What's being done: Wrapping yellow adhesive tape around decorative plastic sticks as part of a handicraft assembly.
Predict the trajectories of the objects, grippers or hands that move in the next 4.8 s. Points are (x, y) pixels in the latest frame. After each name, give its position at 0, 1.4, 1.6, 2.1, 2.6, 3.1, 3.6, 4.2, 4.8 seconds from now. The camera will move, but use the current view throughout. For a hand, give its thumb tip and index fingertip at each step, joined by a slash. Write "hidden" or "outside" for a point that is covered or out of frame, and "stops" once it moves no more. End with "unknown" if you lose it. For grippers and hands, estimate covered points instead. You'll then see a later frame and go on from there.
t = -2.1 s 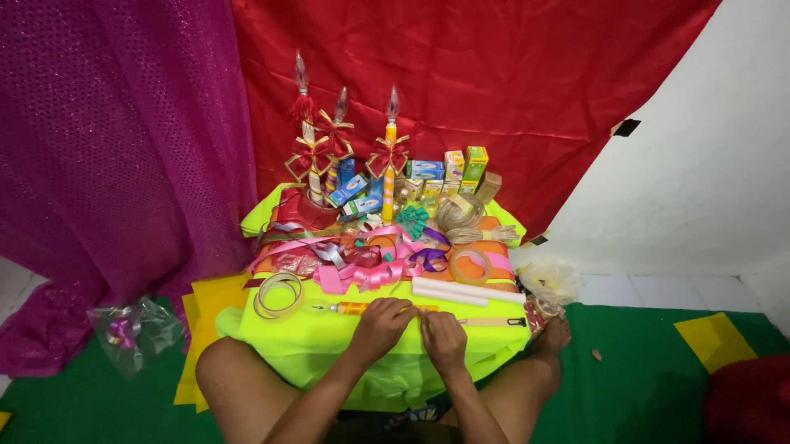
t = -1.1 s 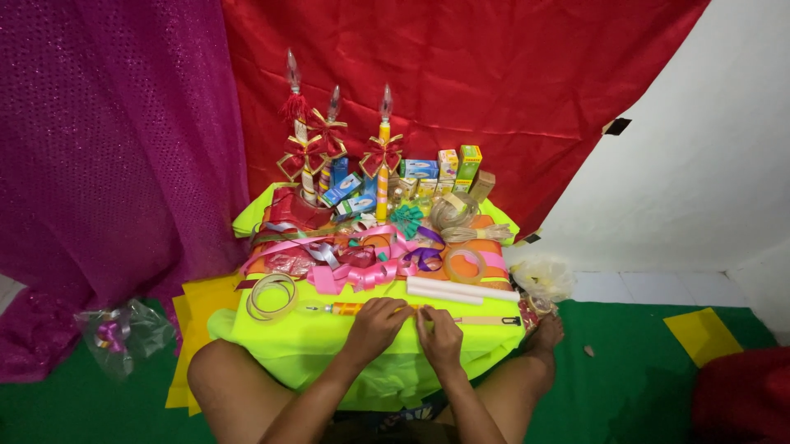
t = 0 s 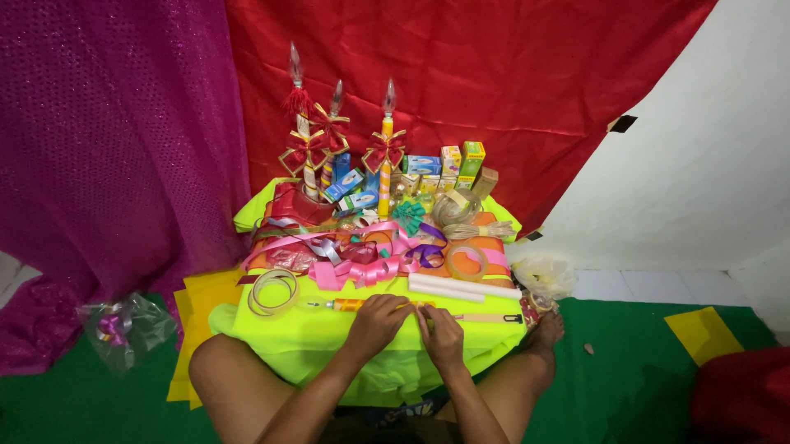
yellow-wrapped candle stick with clear bulb tip: (372, 305) (374, 305) (374, 305) (374, 307) (374, 307) (373, 309) (400, 266) (363, 259) (364, 262)
left hand: (405, 312)/(412, 306) (408, 311)/(413, 305) (406, 311)/(411, 304) (407, 312)/(412, 306) (408, 313)/(410, 306) (404, 314)/(418, 301) (398, 319)/(390, 307) (373, 283)/(370, 264) (371, 285)/(372, 263)
right hand: (417, 312)/(424, 306) (408, 335)/(414, 316) (405, 333)/(412, 314) (406, 333)/(413, 311) (406, 331)/(413, 307) (419, 320)/(418, 304) (432, 299)/(434, 282) (378, 302)/(377, 296) (382, 300)/(372, 299)

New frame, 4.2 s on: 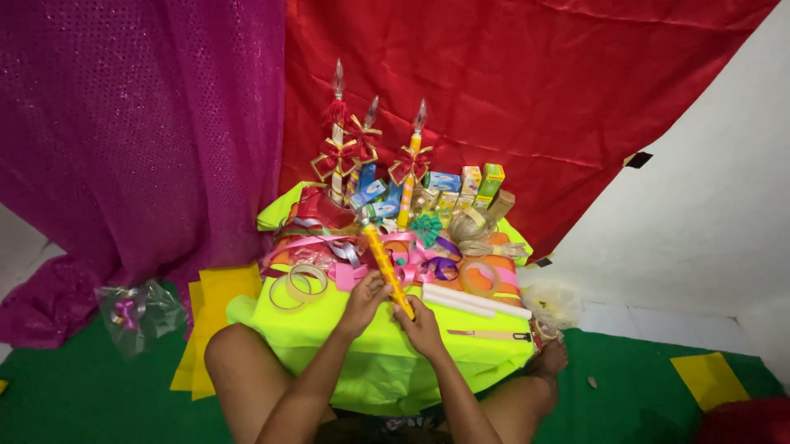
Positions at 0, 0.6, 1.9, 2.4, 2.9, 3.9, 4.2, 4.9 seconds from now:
yellow-wrapped candle stick with clear bulb tip: (384, 263) (385, 266) (382, 265) (383, 264) (413, 261) (451, 257) (451, 258) (439, 261)
left hand: (391, 287)/(389, 269) (389, 288)/(391, 268) (384, 282)/(385, 269) (385, 283)/(385, 269) (405, 299)/(397, 271) (259, 325)/(252, 318) (257, 338)/(246, 326) (280, 365)/(266, 373)
right hand: (395, 305)/(394, 300) (400, 303)/(390, 302) (497, 336)/(485, 327) (435, 323)/(434, 310) (415, 298)/(413, 286) (431, 292)/(435, 285) stops

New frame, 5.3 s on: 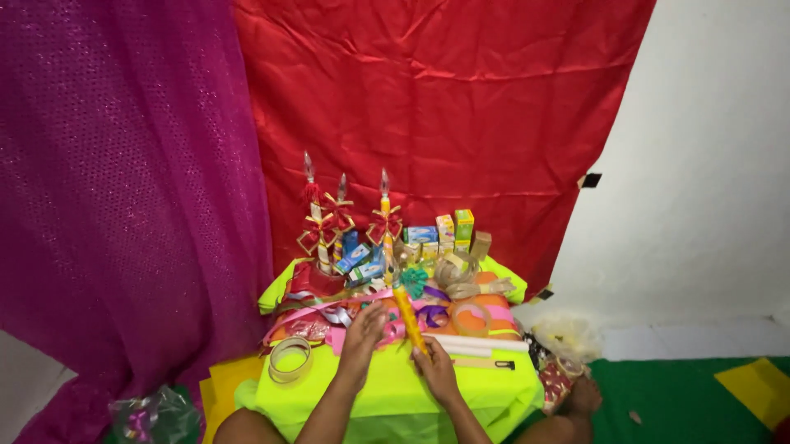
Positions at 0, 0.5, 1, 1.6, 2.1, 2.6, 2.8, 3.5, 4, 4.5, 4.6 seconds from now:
yellow-wrapped candle stick with clear bulb tip: (407, 314) (405, 321) (404, 318) (402, 321) (400, 322) (403, 315) (386, 322) (372, 330) stops
left hand: (384, 317)/(383, 303) (395, 297)/(400, 290) (394, 297)/(395, 291) (398, 295)/(398, 302) (390, 292)/(381, 312) (401, 318)/(393, 299) (394, 335)/(396, 326) (374, 336)/(375, 326) stops
right hand: (414, 348)/(414, 346) (411, 351)/(410, 345) (414, 347)/(410, 339) (412, 348)/(410, 338) (407, 354)/(404, 356) (408, 351)/(409, 359) (401, 356)/(402, 359) (393, 360)/(391, 348) (398, 355)/(390, 351) (406, 351)/(393, 349) (408, 348)/(394, 348)

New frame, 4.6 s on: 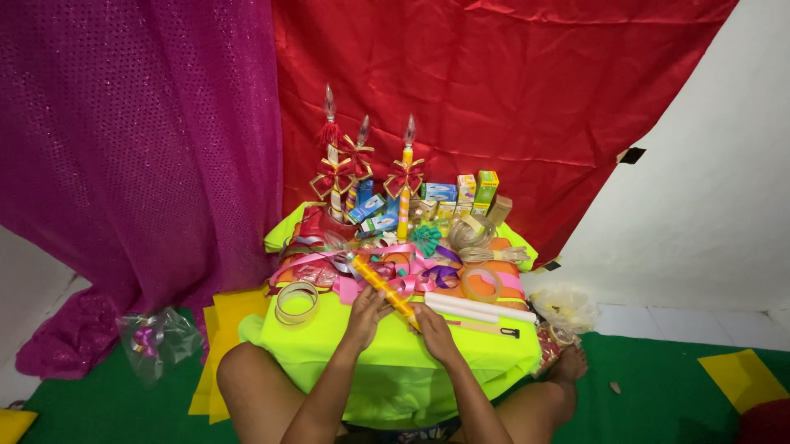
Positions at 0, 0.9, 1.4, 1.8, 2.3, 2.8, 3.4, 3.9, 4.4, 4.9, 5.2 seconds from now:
yellow-wrapped candle stick with clear bulb tip: (379, 284) (389, 294) (426, 277) (431, 277) (433, 283) (408, 320) (406, 322) (391, 289) stops
left hand: (383, 292)/(385, 280) (399, 302)/(391, 294) (418, 324)/(412, 301) (417, 332)/(412, 305) (407, 319)/(409, 314) (400, 361)/(402, 354) (400, 358)/(403, 351) (408, 308)/(403, 284) (410, 314)/(404, 296) stops
right hand: (418, 306)/(403, 304) (397, 327)/(398, 322) (421, 307)/(415, 295) (416, 312)/(414, 298) (441, 316)/(440, 303) (444, 339)/(439, 324) (437, 337)/(435, 324) (412, 317)/(415, 301) stops

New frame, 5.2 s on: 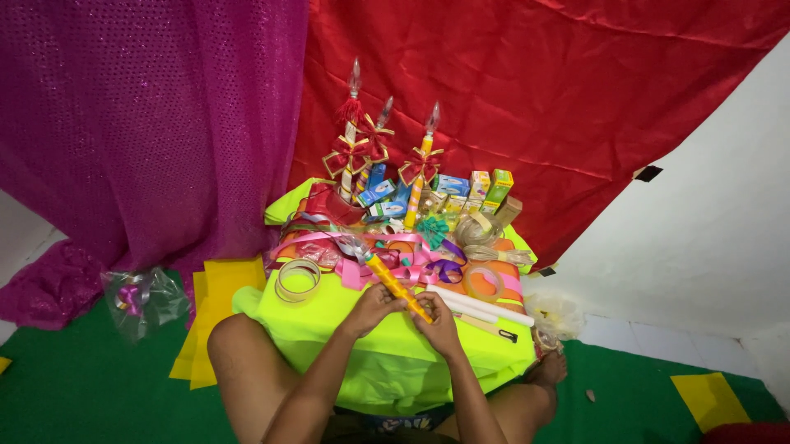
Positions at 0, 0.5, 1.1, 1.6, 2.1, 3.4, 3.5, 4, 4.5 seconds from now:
left hand: (409, 305)/(408, 286) (410, 306)/(408, 286) (408, 301)/(409, 281) (404, 294)/(402, 281) (401, 290)/(395, 284) (396, 287)/(395, 277) (395, 286)/(395, 277) stops

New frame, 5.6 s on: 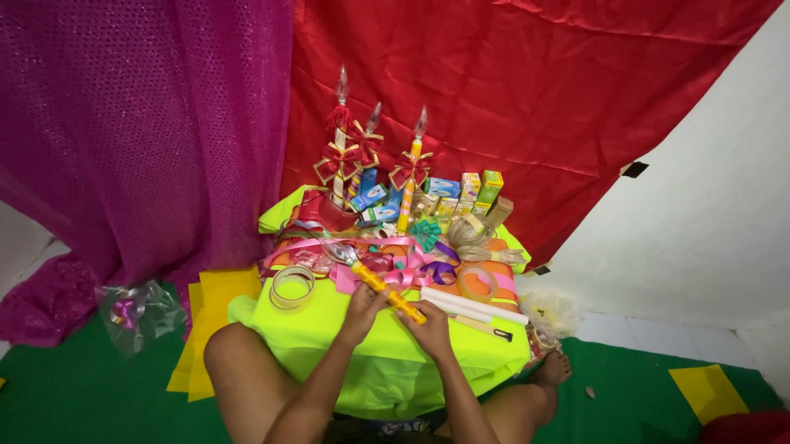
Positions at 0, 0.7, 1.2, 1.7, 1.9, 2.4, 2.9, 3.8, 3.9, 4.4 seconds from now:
right hand: (397, 314)/(405, 305) (402, 307)/(404, 301) (410, 302)/(405, 301) (414, 303)/(406, 300) (406, 303)/(404, 300) (409, 304)/(404, 300) (406, 308)/(410, 299) (402, 306)/(405, 303) (401, 306)/(404, 303) (396, 318)/(406, 298)

